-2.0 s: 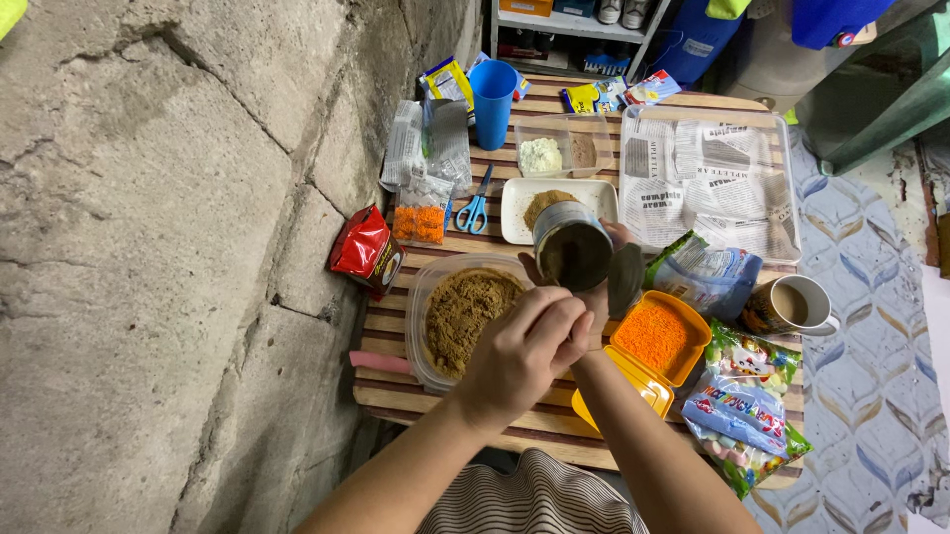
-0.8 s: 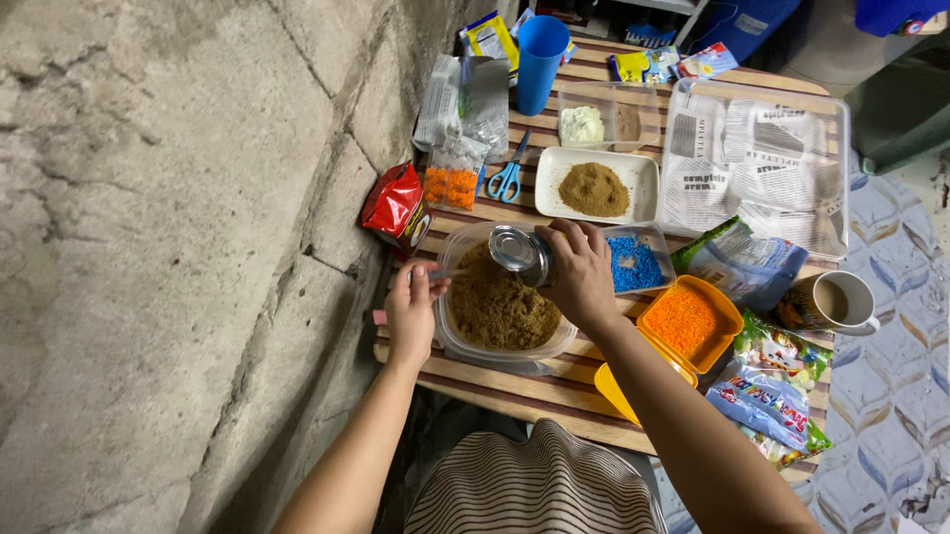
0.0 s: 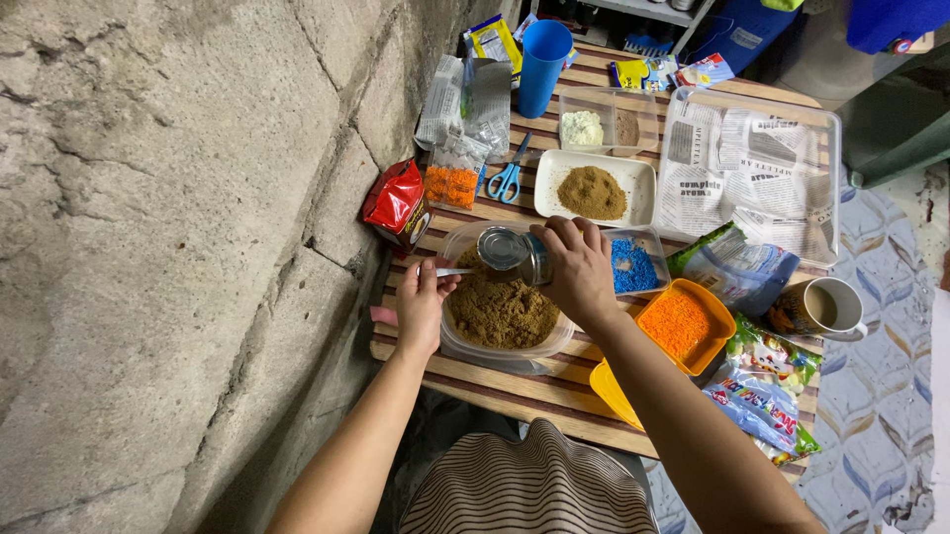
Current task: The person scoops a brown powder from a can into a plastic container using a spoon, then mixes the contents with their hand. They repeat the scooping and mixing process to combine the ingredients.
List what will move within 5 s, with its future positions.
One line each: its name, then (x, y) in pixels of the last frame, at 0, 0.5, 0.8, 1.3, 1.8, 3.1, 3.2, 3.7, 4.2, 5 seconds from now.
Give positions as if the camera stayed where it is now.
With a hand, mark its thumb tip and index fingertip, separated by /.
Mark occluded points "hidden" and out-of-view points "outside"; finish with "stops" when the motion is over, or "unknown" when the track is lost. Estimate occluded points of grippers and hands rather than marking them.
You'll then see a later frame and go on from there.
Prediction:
open tin can: (522, 255) (526, 253) (539, 257) (541, 274) (536, 256) (568, 259) (570, 260) (581, 258) (537, 272) (520, 288)
metal spoon: (460, 270) (468, 267) (478, 266) (474, 306) (466, 267) (481, 297) (471, 296) (488, 274) (466, 279) (457, 292)
left hand: (428, 261)/(445, 264) (438, 258)/(454, 260) (454, 254)/(472, 258) (442, 283)/(450, 286) (430, 256)/(449, 258) (452, 268)/(462, 273) (448, 277)/(454, 277) (431, 252)/(451, 261) (432, 263)/(452, 268) (435, 278)/(449, 280)
right hand: (538, 286)/(536, 227) (541, 284)/(541, 223) (553, 291)/(553, 226) (560, 309)/(547, 244) (555, 291)/(543, 223) (570, 297)/(568, 220) (570, 302)/(570, 221) (575, 295)/(581, 217) (563, 299)/(541, 236) (562, 290)/(506, 247)

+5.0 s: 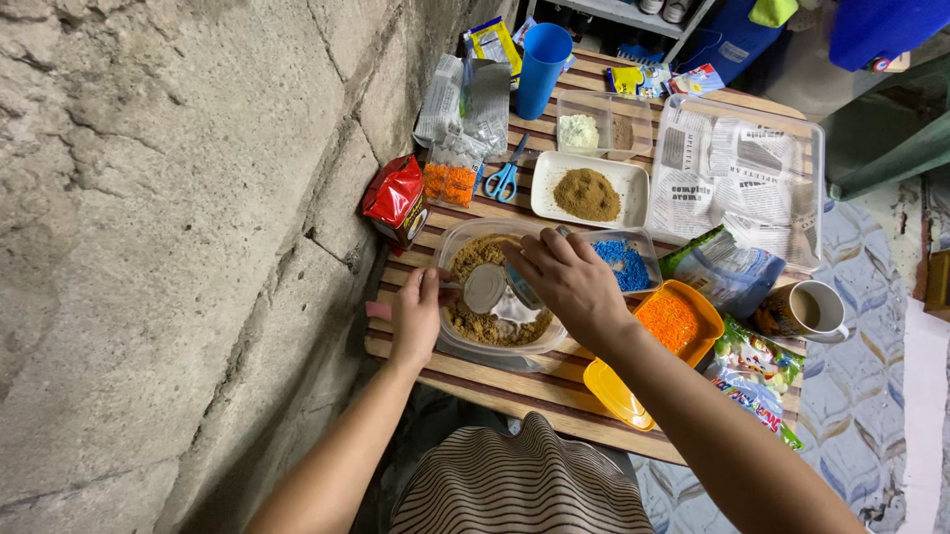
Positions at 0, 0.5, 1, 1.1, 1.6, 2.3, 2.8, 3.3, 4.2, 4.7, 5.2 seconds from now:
open tin can: (520, 282) (548, 254) (557, 249) (561, 242) (565, 191) (494, 192) stops
metal spoon: (454, 286) (486, 294) (471, 260) (474, 252) (470, 253) (457, 263) (522, 251) (544, 266) stops
left hand: (432, 271)/(447, 275) (468, 324)/(475, 310) (440, 286)/(447, 274) (428, 284)/(437, 274) (443, 276)/(450, 267) (423, 261)/(430, 259) (532, 235)/(525, 225) (502, 288)/(505, 289) (541, 276)/(537, 264) (539, 273)/(535, 263) (536, 273)/(527, 265)
right hand: (559, 287)/(506, 242) (550, 296)/(559, 230) (553, 288)/(561, 224) (557, 277)/(564, 212) (552, 222)/(584, 169) (516, 221)/(517, 195) (521, 250)/(524, 231) (581, 277)/(583, 281) (557, 248)/(564, 233) (556, 245)/(558, 244) (553, 244)/(559, 245)

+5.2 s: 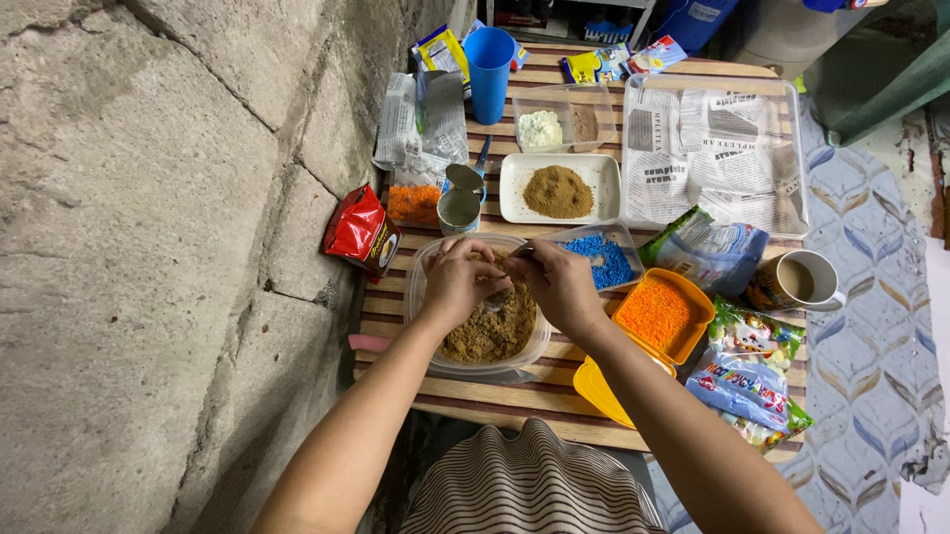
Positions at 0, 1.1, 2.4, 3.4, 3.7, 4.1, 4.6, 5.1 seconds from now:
metal spoon: (506, 277) (511, 258) (497, 209) (506, 212) stops
left hand: (509, 288)/(499, 281) (494, 292)/(481, 290) (465, 297)/(467, 285) (494, 292)/(485, 285) (522, 342)/(513, 310) (511, 315)/(499, 323) (524, 260)/(493, 271) (527, 277)/(509, 268)
right hand: (513, 262)/(520, 261) (529, 245)/(526, 244) (476, 233)/(475, 207) (541, 288)/(543, 273) (543, 290)/(547, 273) (552, 299)/(560, 277) (563, 293)/(566, 267) (559, 293)/(562, 267)

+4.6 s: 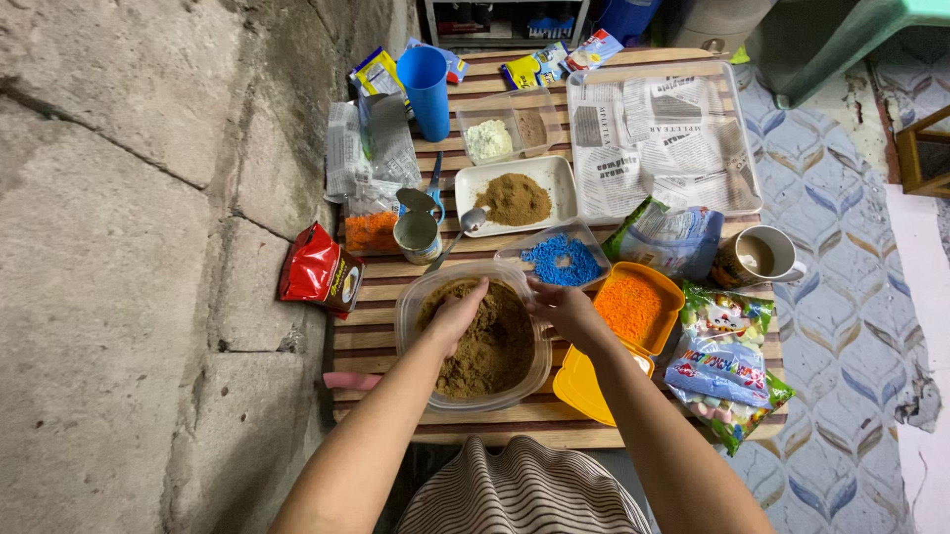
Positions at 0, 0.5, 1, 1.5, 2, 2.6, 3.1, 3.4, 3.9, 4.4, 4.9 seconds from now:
left hand: (485, 280)/(460, 293) (490, 297)/(475, 288) (507, 381)/(484, 351) (507, 357)/(478, 358) (514, 296)/(494, 292) (491, 407)/(473, 362) (506, 385)/(475, 368) (495, 391)/(482, 371) (461, 358)/(483, 336) (450, 400)/(452, 317) (445, 321)/(445, 339)

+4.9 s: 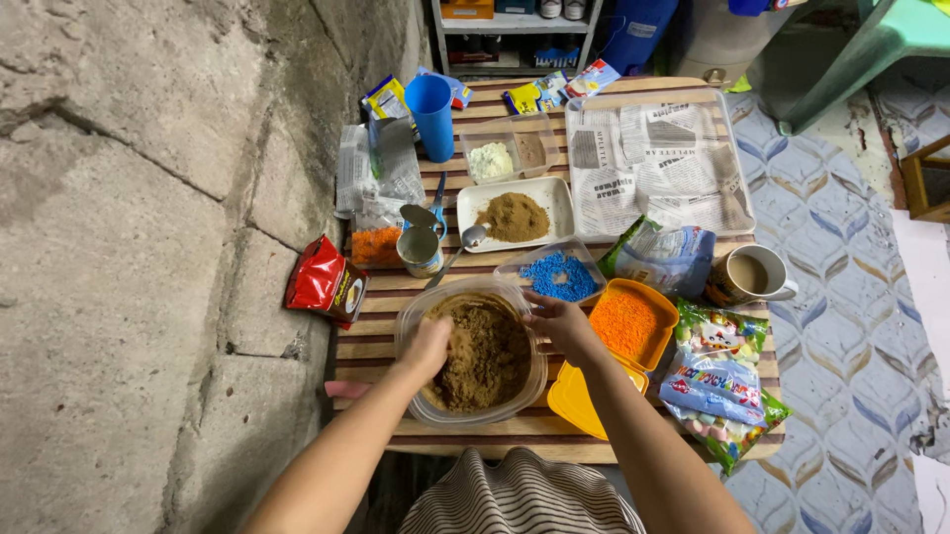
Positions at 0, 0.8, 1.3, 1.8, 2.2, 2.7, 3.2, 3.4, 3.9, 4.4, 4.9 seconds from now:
left hand: (446, 330)/(446, 347) (479, 342)/(489, 328) (481, 348)/(483, 340) (473, 399)/(430, 326) (431, 354)/(432, 331) (459, 350)/(451, 322) (475, 331)/(474, 317) (478, 320)/(476, 312) (505, 385)/(478, 347) (479, 390)/(439, 362) (457, 361)/(445, 337)

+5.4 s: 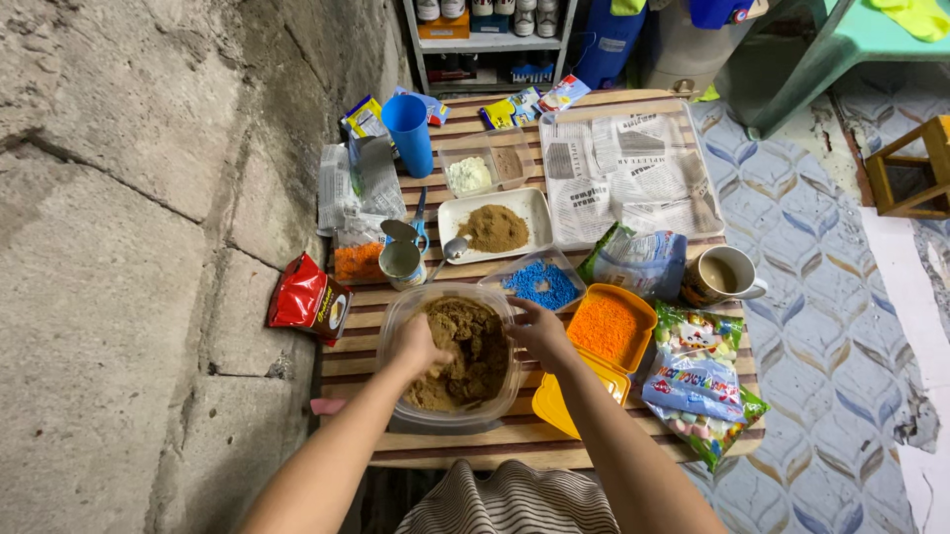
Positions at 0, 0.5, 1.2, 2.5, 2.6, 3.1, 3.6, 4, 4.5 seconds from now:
left hand: (448, 339)/(431, 333) (477, 350)/(465, 319) (487, 374)/(437, 366) (446, 313)/(441, 315) (441, 314)/(437, 311) (501, 373)/(463, 344) (480, 367)/(415, 340) (465, 360)/(424, 346) (429, 341)/(437, 360)

